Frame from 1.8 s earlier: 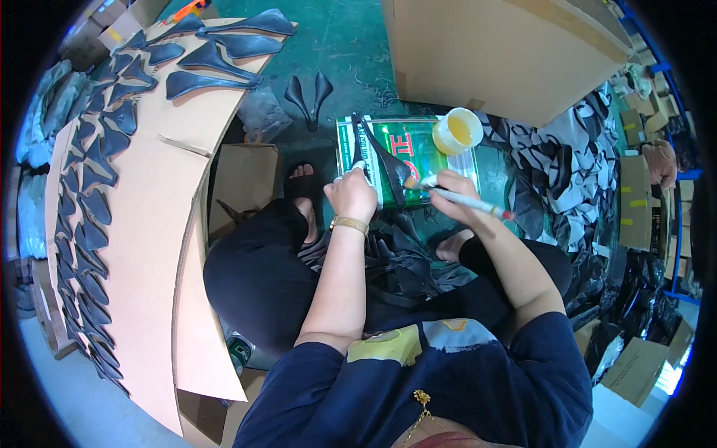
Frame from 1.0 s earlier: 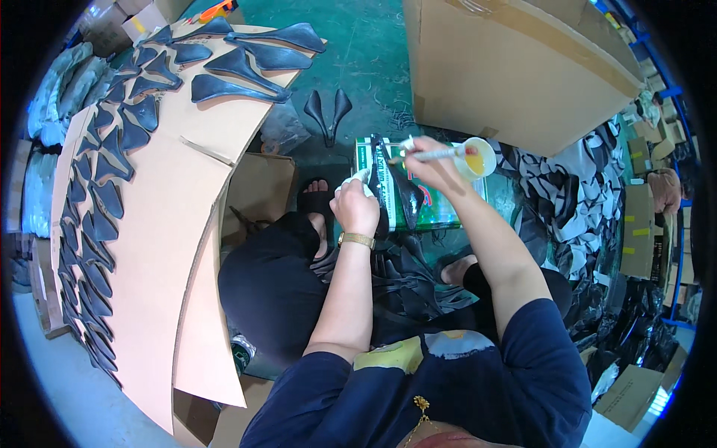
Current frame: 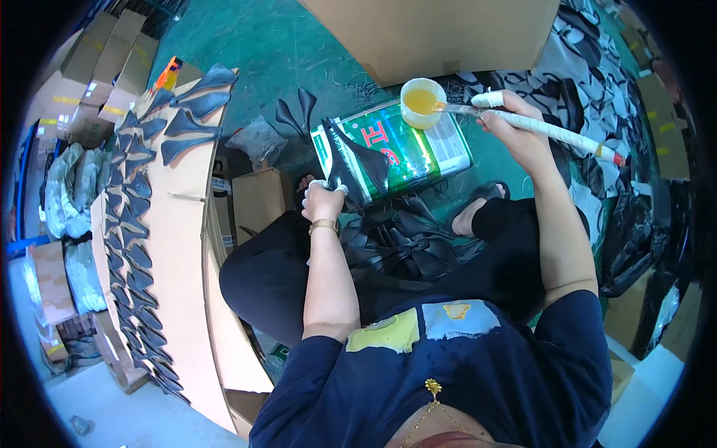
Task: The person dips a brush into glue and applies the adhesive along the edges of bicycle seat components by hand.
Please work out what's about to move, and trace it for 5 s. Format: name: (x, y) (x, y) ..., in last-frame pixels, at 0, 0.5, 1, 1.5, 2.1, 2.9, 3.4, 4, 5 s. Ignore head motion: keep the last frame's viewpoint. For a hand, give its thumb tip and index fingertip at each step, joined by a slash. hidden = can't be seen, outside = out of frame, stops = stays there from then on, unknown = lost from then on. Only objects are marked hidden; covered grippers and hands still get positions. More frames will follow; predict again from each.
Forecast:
white-handled glue brush: (531, 127) (550, 125) (548, 121) (535, 112) (543, 116) (529, 96) (565, 100) (566, 116) (495, 136)
black V-shaped saddle pad: (352, 166) (320, 141) (176, 180) (187, 182) (188, 179) (178, 188) stops
left hand: (344, 188)/(326, 186) (328, 180)/(324, 172) (178, 209)/(174, 209) (181, 205)/(183, 205) (196, 201)/(172, 205) (362, 227)/(360, 219) (371, 273)/(371, 265) (376, 265)/(374, 255) (303, 141)/(319, 119)
right hand: (485, 115)/(478, 104) (503, 112)/(497, 98) (508, 106)/(502, 94) (496, 104)/(492, 95) (500, 103)/(496, 95) (479, 100)/(463, 89) (535, 83)/(526, 73) (521, 100)/(508, 86) (435, 119)/(434, 104)

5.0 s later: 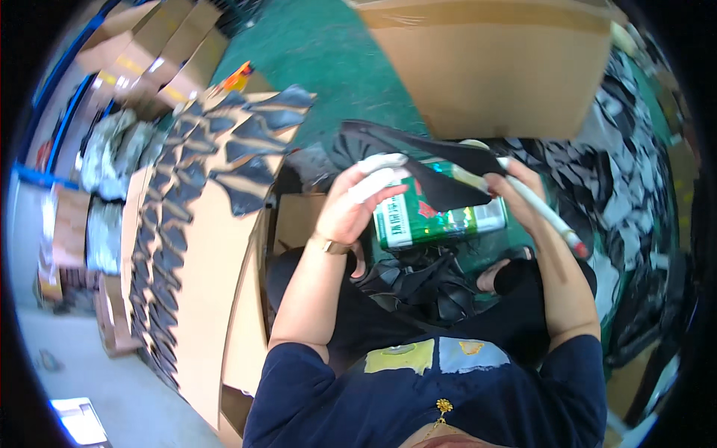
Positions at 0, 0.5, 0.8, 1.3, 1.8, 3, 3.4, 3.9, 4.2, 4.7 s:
white-handled glue brush: (531, 199) (434, 181) (569, 141) (531, 196) (506, 199) (549, 147) (558, 166) (567, 162) (568, 158) (543, 186)
black V-shaped saddle pad: (431, 162) (359, 192) (477, 44) (404, 168) (448, 170) (429, 176) (435, 176) (437, 164) (437, 162) (429, 159)
left hand: (381, 177)/(395, 161) (429, 290)/(433, 273) (436, 276)/(439, 261) (315, 132)/(390, 128) (457, 194)/(438, 156) (436, 188)/(415, 180) (442, 181)/(433, 166) (435, 179)/(430, 161) (436, 176)/(432, 157) (429, 169)/(428, 149)
right hand: (485, 179)/(486, 166) (409, 160)/(410, 151) (517, 90)/(513, 101) (491, 176)/(487, 170) (480, 169)/(490, 155) (509, 141)/(507, 139) (499, 155)/(498, 145) (515, 144)/(512, 133) (522, 140)/(518, 129) (496, 169)/(495, 156)

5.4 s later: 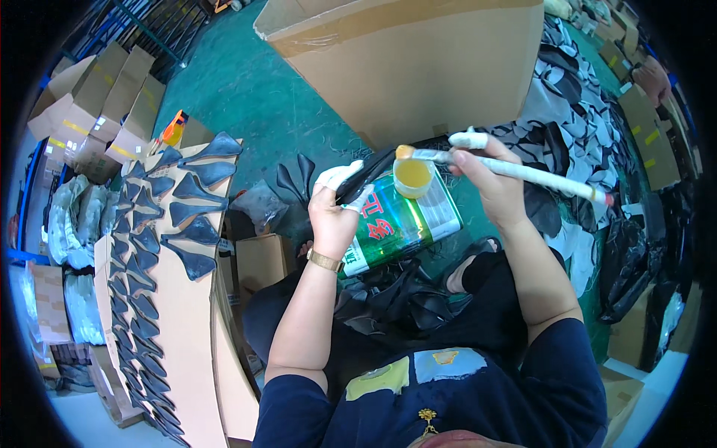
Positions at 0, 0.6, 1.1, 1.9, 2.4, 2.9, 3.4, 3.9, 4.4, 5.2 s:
white-handled glue brush: (509, 169) (492, 142) (476, 140) (495, 143) (475, 182) (484, 190) (497, 159) (457, 152) (485, 131) (500, 146)
black V-shaped saddle pad: (362, 179) (354, 178) (360, 209) (390, 193) (384, 181) (377, 180) (379, 188) (329, 184) (358, 194) (363, 159)
left hand: (366, 190)/(357, 168) (357, 189)/(353, 179) (347, 176)/(361, 193) (378, 162)/(395, 178) (367, 146)/(389, 163) (355, 146)/(380, 162) (362, 153)/(381, 174) (332, 203)/(313, 187) (338, 217)/(331, 206) (369, 182)/(350, 162)
right hand: (456, 159)/(453, 146) (442, 149)/(440, 141) (436, 153)/(437, 147) (466, 142)/(460, 132) (435, 201)/(429, 188) (432, 202)/(428, 190) (445, 150)/(444, 135) (429, 167)/(429, 159) (443, 136)/(437, 128) (454, 142)/(448, 130)

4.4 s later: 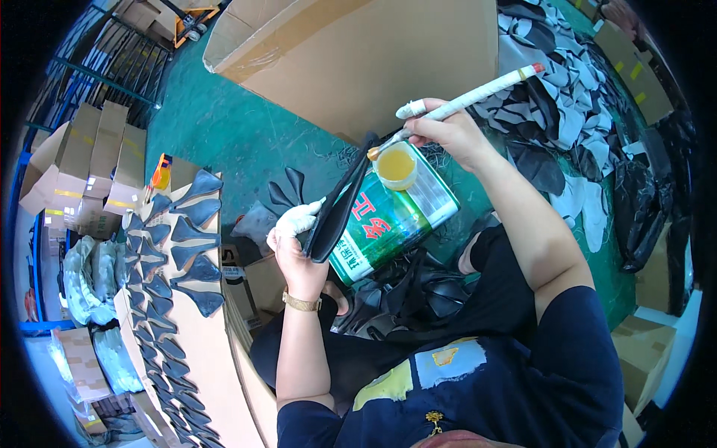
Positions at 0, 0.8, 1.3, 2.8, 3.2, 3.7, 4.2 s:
white-handled glue brush: (455, 106) (471, 121) (458, 175) (487, 151) (518, 129) (445, 177) (457, 147)
black V-shaped saddle pad: (338, 205) (334, 168) (341, 165) (341, 179) (330, 171) (358, 162) (378, 160)
left hand: (324, 232)/(313, 224) (346, 191)/(323, 175) (346, 191)/(328, 182) (339, 206)/(319, 194) (332, 202)/(311, 188) (346, 188)/(338, 172) (362, 193)/(364, 165)
right hand: (411, 123)/(404, 116) (420, 129)/(412, 117) (401, 191)/(390, 172) (431, 147)/(424, 131) (459, 103)/(457, 90) (376, 174)/(375, 173) (394, 153)/(400, 173)

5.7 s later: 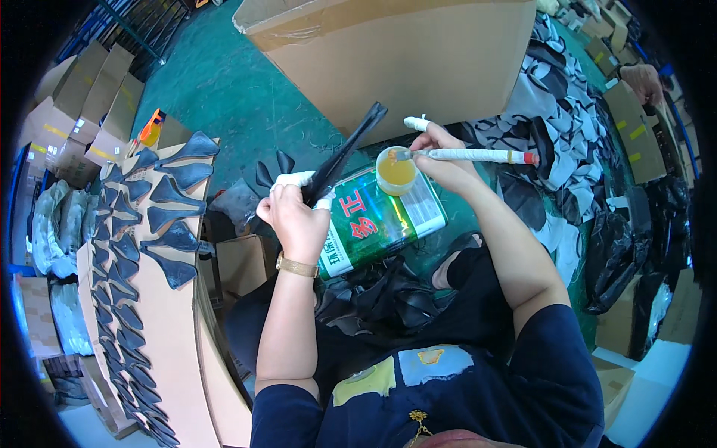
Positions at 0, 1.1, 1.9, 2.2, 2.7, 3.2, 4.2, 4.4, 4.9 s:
white-handled glue brush: (468, 155) (497, 148) (494, 155) (518, 147) (503, 131) (474, 170) (495, 177) (496, 179) (501, 175)
black V-shaped saddle pad: (338, 160) (357, 163) (366, 160) (362, 165) (350, 169) (368, 191) (358, 182) stops
left hand: (317, 198)/(311, 181) (334, 200)/(325, 184) (345, 193)/(331, 178) (338, 200)/(320, 188) (333, 201)/(314, 191) (356, 209)/(348, 189) (342, 209)/(331, 193) (327, 214)/(324, 195) (315, 223)/(318, 196)
right hand: (418, 157)/(410, 132) (444, 136)/(441, 119) (442, 156)/(435, 139) (467, 134)/(464, 118) (480, 117)/(472, 108) (423, 170)/(417, 156) (444, 155)/(441, 142) (445, 160)/(442, 145) (452, 145)/(451, 134)

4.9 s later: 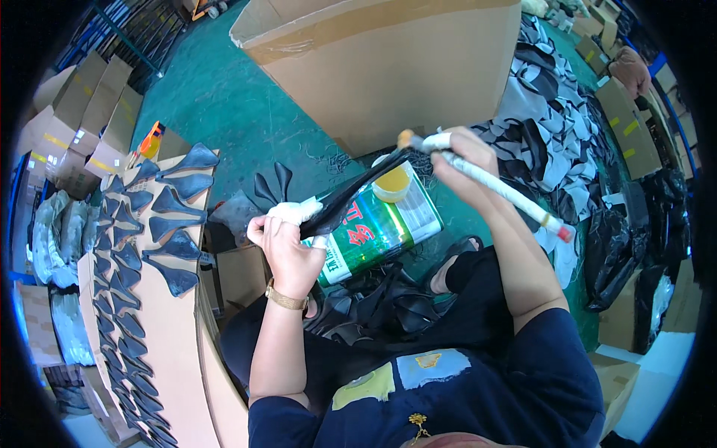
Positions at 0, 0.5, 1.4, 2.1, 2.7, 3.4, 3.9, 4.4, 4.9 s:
white-handled glue brush: (488, 180) (504, 174) (507, 140) (509, 139) (507, 140) (474, 180) (415, 227) (356, 243) (346, 179)
black V-shaped saddle pad: (350, 194) (342, 193) (325, 192) (323, 188) (322, 189) (316, 196) (325, 229) (331, 236) (338, 240)
left hand: (312, 234)/(314, 208) (305, 236)/(306, 216) (307, 232)/(289, 222) (305, 229)/(287, 218) (298, 230)/(282, 219) (310, 232)/(306, 210) (313, 267)/(316, 242) (340, 262)/(321, 265) (339, 260)/(337, 253)
right hand: (441, 155)/(439, 143) (452, 149)/(448, 135) (481, 122)/(469, 113) (478, 125)/(467, 120) (477, 127)/(464, 122) (419, 170)/(410, 155) (369, 243)/(370, 221) (360, 237)/(361, 219) (316, 192)/(320, 193)

